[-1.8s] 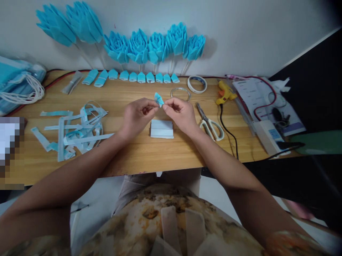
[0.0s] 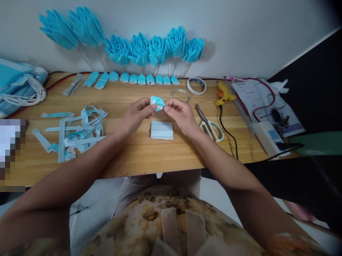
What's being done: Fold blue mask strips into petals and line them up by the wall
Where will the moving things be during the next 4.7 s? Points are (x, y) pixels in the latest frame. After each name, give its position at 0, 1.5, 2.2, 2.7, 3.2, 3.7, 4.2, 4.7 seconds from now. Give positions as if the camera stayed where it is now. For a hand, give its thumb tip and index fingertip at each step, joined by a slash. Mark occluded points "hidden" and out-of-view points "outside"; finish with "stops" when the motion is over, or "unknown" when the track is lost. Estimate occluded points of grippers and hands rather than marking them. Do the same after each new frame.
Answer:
folded blue mask petal: (157, 103) (158, 101) (161, 105) (162, 106) (159, 101) (161, 97) (156, 100) (161, 99)
left hand: (158, 104)/(154, 109) (156, 108)/(156, 109) (156, 112)/(157, 113) (157, 111)/(157, 115) (149, 103)/(150, 108) (92, 79)/(85, 92) (107, 108)/(102, 95) (162, 97)/(156, 101)
right hand: (163, 107)/(165, 111) (163, 108)/(164, 112) (161, 112)/(163, 116) (162, 112)/(163, 116) (166, 106)/(167, 110) (167, 103)/(168, 107) (163, 107)/(165, 110) (170, 101)/(166, 107)

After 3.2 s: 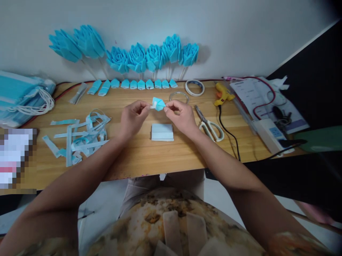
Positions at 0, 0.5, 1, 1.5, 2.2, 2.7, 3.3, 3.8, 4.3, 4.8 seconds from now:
folded blue mask petal: (158, 105) (160, 100) (155, 104) (159, 103) (161, 110) (168, 100) (169, 98) (167, 99) (167, 101) (166, 104)
left hand: (149, 107)/(149, 112) (95, 89)/(89, 100) (110, 114)/(105, 102) (160, 100)/(155, 105) (161, 108)/(157, 111) unknown
right hand: (165, 109)/(166, 112) (166, 106)/(167, 110) (162, 110)/(164, 113) (168, 104)/(164, 110) (165, 104)/(163, 108) (173, 96)/(172, 101) (175, 94)/(174, 100) (168, 100)/(168, 102) (167, 104)/(167, 105) (167, 105)/(166, 105)

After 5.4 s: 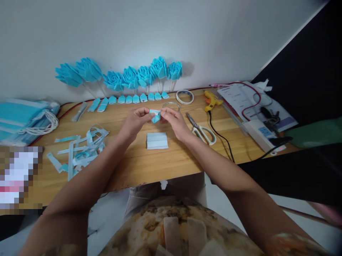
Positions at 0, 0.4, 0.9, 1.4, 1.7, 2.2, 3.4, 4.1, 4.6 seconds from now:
folded blue mask petal: (155, 116) (156, 116) (157, 113) (158, 114) (157, 114) (157, 116) (154, 113) (156, 109) (158, 110)
left hand: (157, 114)/(152, 116) (155, 113)/(153, 117) (146, 103)/(151, 112) (155, 113)/(156, 115) (156, 114)/(156, 118) (155, 115)/(156, 119) (153, 110)/(149, 113) (154, 113)/(152, 113) (155, 113)/(153, 115)
right hand: (159, 112)/(159, 116) (159, 115)/(163, 119) (161, 111)/(162, 115) (158, 114)/(159, 118) (158, 115)/(159, 118) (158, 115)/(159, 118) (160, 110)/(159, 115) (162, 111)/(162, 113) (161, 110)/(160, 106)

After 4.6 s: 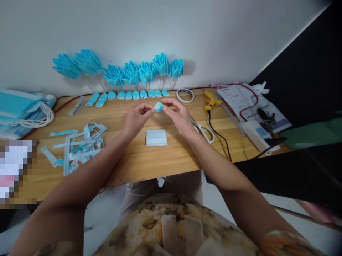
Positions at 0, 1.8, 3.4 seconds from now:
folded blue mask petal: (158, 107) (111, 98) hidden
left hand: (155, 110)/(154, 111) (106, 98)/(101, 105) unknown
right hand: (162, 107)/(160, 103) (154, 108)/(151, 107) (152, 122)/(148, 123)

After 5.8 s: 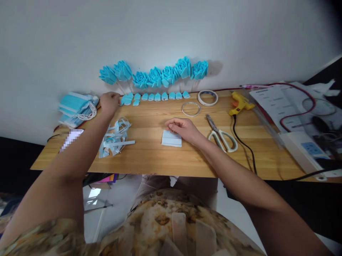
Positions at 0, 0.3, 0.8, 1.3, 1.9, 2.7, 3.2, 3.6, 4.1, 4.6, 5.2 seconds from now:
pale blue mask piece: (172, 139) (172, 139) (172, 139) (172, 139) (168, 134) (167, 124) (168, 128) (170, 132) (168, 126) (163, 115) (165, 118)
stack of pale blue mask pieces: (172, 140) (172, 140) (172, 140) (172, 140) (167, 136) (168, 129) (169, 132) (170, 137) stops
left hand: (118, 97)/(120, 99) (117, 100)/(119, 98) (121, 102)/(124, 99) (140, 102)/(144, 97) (174, 122)/(175, 114) (169, 122)/(169, 111) (170, 124)/(170, 118) (172, 126)/(162, 136) (169, 123)/(168, 125) (164, 113)/(163, 115) (168, 117)/(166, 121)
right hand: (168, 126)/(164, 126) (168, 126)/(164, 126) (168, 127)/(164, 127) (177, 114)/(172, 115) (176, 129)/(173, 129) (172, 122)/(171, 119) (168, 125)/(173, 122) (173, 123)/(176, 128) (172, 120)/(170, 115) (175, 119)/(171, 114) (173, 118)/(175, 120)

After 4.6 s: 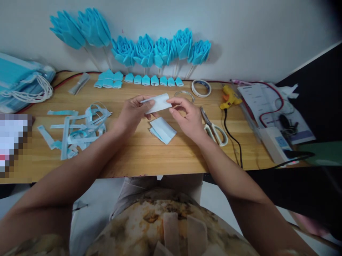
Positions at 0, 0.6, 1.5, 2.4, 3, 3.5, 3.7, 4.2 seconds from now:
pale blue mask piece: (157, 103) (159, 106) (160, 108) (163, 108) (156, 103) (158, 104) stops
left hand: (158, 100)/(155, 103) (163, 106)/(159, 111) (162, 115)/(162, 102) (164, 108)/(157, 118) (161, 104)/(157, 112) (163, 107)/(156, 116) stops
right hand: (170, 109)/(165, 103) (168, 108)/(169, 110) (165, 112)/(166, 100) (164, 113)/(161, 102) (164, 117)/(155, 111) (165, 114)/(162, 114) (165, 112)/(166, 113) (165, 114)/(166, 112)

